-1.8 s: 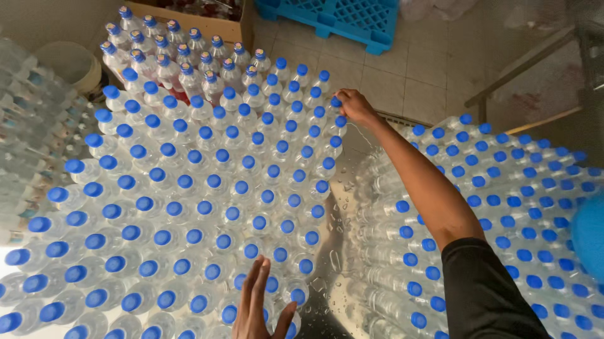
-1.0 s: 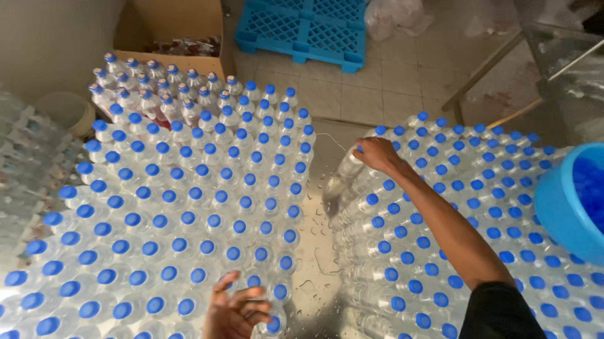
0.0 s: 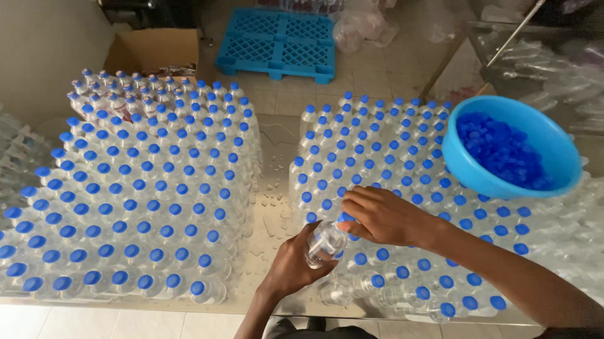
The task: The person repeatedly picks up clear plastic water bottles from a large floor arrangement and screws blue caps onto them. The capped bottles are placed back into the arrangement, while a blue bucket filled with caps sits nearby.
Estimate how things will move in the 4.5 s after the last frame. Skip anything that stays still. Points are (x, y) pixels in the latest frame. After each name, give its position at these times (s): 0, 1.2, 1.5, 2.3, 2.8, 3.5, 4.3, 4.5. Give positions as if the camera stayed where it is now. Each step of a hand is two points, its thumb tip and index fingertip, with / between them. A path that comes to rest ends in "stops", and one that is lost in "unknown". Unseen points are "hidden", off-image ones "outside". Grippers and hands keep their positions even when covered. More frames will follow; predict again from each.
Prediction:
clear water bottle with blue cap: (326, 243) (347, 326) (315, 308) (274, 122) (254, 101) stops
left hand: (333, 262)/(322, 222) outside/(348, 330) (315, 333)/(332, 303) (232, 223)/(202, 191) (187, 226)/(159, 203) (206, 224)/(190, 195) (322, 299)/(307, 269) (331, 292)/(311, 267)
right hand: (342, 227)/(348, 213) outside/(386, 318) (342, 265)/(363, 280) (267, 105)/(277, 106) (248, 91)/(256, 91) (291, 118)/(300, 133) outside/(411, 327) outside

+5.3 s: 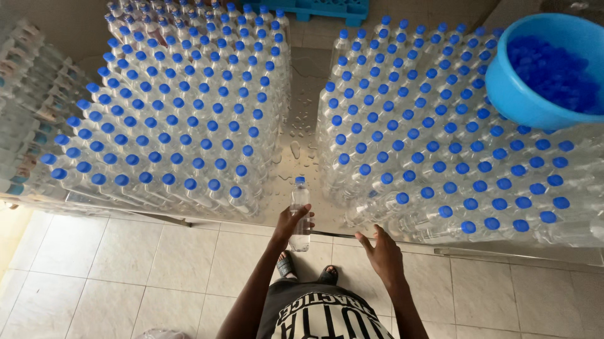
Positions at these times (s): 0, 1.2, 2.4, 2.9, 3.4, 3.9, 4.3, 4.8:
clear water bottle with blue cap: (300, 214) (293, 187) (326, 217) (328, 232) (314, 231) (299, 242) (304, 235) (298, 211)
left hand: (309, 206)/(309, 208) (301, 200)/(290, 179) (340, 233)/(332, 213) (336, 248)/(340, 222) (312, 248)/(315, 224) (286, 255)/(316, 244) (301, 242)/(309, 237) (307, 226)/(291, 201)
right hand: (357, 237)/(372, 229) (324, 229)/(332, 230) (356, 202)/(351, 188) (361, 213)/(371, 212) (349, 229)/(344, 208) (324, 250)/(325, 222) (325, 199)/(345, 211) (295, 198)/(295, 195)

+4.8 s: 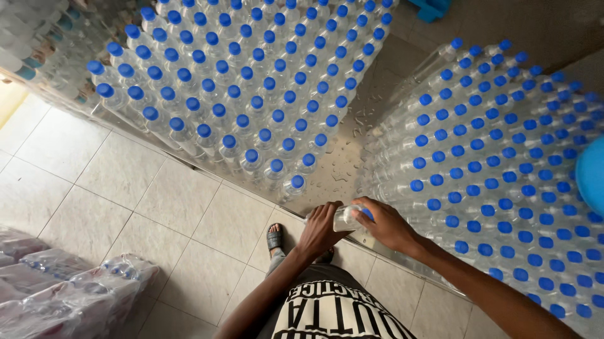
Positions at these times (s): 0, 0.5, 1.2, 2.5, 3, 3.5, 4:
clear water bottle with blue cap: (343, 218) (316, 204) (317, 195) stops
clear water bottle with blue cap: (400, 189) (400, 189) (400, 189) (400, 189) (397, 193) (402, 201) (361, 192)
left hand: (348, 237)/(342, 207) (302, 207)/(277, 197) (304, 210)/(276, 198) (291, 209)/(283, 207) (363, 224)/(365, 214) (408, 230)/(403, 185) (379, 187)/(363, 183)
right hand: (358, 212)/(354, 206) (314, 203)/(318, 184) (321, 212)/(327, 176) (338, 183)/(344, 164) (409, 200)/(410, 185) (416, 204)/(415, 185) (460, 220)/(454, 191)

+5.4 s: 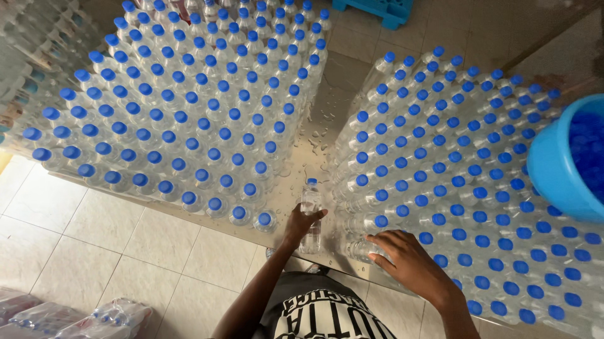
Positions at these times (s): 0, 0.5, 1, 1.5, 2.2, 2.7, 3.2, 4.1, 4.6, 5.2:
clear water bottle with blue cap: (311, 216) (322, 212) (351, 231) (352, 252) (339, 262) (327, 217) (277, 200) stops
clear water bottle with blue cap: (351, 186) (351, 186) (351, 186) (351, 186) (351, 186) (351, 186) (351, 186) (349, 190) (342, 200) (321, 210)
left hand: (326, 211)/(311, 206) (339, 223)/(327, 201) (352, 258)/(356, 219) (348, 275)/(358, 239) (341, 278)/(358, 261) (339, 235)/(321, 199) (258, 234)/(269, 235) (333, 217)/(331, 200) (357, 226)/(339, 196) (340, 217)/(326, 212)
right hand: (371, 257)/(366, 239) (372, 239)/(363, 217) (377, 228)/(381, 221) (384, 251)/(389, 244) (373, 233)/(394, 247) (329, 207)/(328, 201) (271, 199)/(280, 189) (357, 191)/(360, 176) (351, 191)/(349, 171) (373, 202)/(367, 190)

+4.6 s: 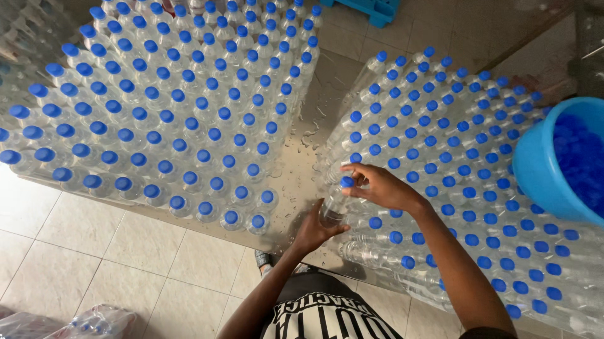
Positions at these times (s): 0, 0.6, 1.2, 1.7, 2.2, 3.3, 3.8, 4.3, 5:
clear water bottle with blue cap: (335, 202) (313, 212) (342, 234) (349, 277) (347, 230) (274, 181) stops
clear water bottle with blue cap: (344, 165) (344, 165) (344, 165) (344, 165) (344, 165) (344, 165) (343, 168) (337, 201) (316, 203)
left hand: (351, 228)/(331, 197) (333, 219)/(318, 214) (345, 260)/(336, 224) (324, 295)/(348, 289) (326, 246)/(329, 217) (272, 240)/(276, 234) (309, 234)/(313, 229) (347, 228)/(332, 185) (335, 213)/(316, 201)
right hand: (346, 195)/(343, 174) (366, 205)/(360, 193) (366, 214)/(377, 220) (387, 285)/(391, 257) (372, 205)/(373, 210) (268, 182)/(272, 165) (351, 167)/(355, 154) (349, 198)/(348, 179) (378, 196)/(371, 177)

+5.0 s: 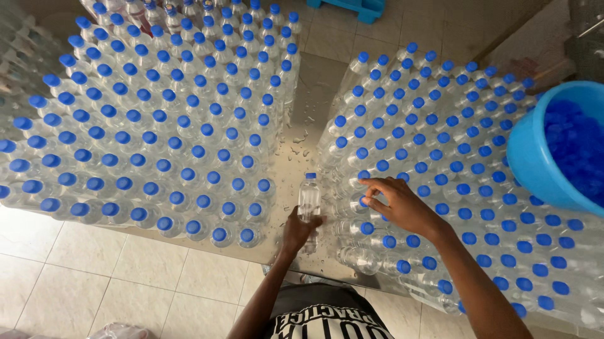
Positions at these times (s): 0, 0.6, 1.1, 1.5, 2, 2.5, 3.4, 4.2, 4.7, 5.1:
clear water bottle with blue cap: (309, 211) (331, 238) (333, 244) (332, 246) (332, 268) (333, 253) (277, 169) stops
clear water bottle with blue cap: (332, 153) (332, 153) (332, 153) (332, 153) (332, 153) (332, 153) (332, 153) (329, 156) (325, 199) (307, 216)
left hand: (328, 220)/(310, 209) (330, 265)/(329, 228) (331, 275)/(331, 235) (329, 275)/(330, 236) (326, 301)/(340, 266) (329, 284)/(334, 249) (310, 251)/(295, 216) (320, 245)/(312, 218) (344, 229)/(321, 187) (325, 223)/(309, 215)
right hand: (367, 201)/(359, 182) (356, 223)/(362, 220) (364, 242)/(364, 223) (364, 239)/(368, 230) (363, 263)/(371, 246) (359, 217)/(382, 231) (273, 167)/(285, 161) (335, 152)/(341, 145) (333, 190)/(330, 170) (362, 198)/(358, 177)

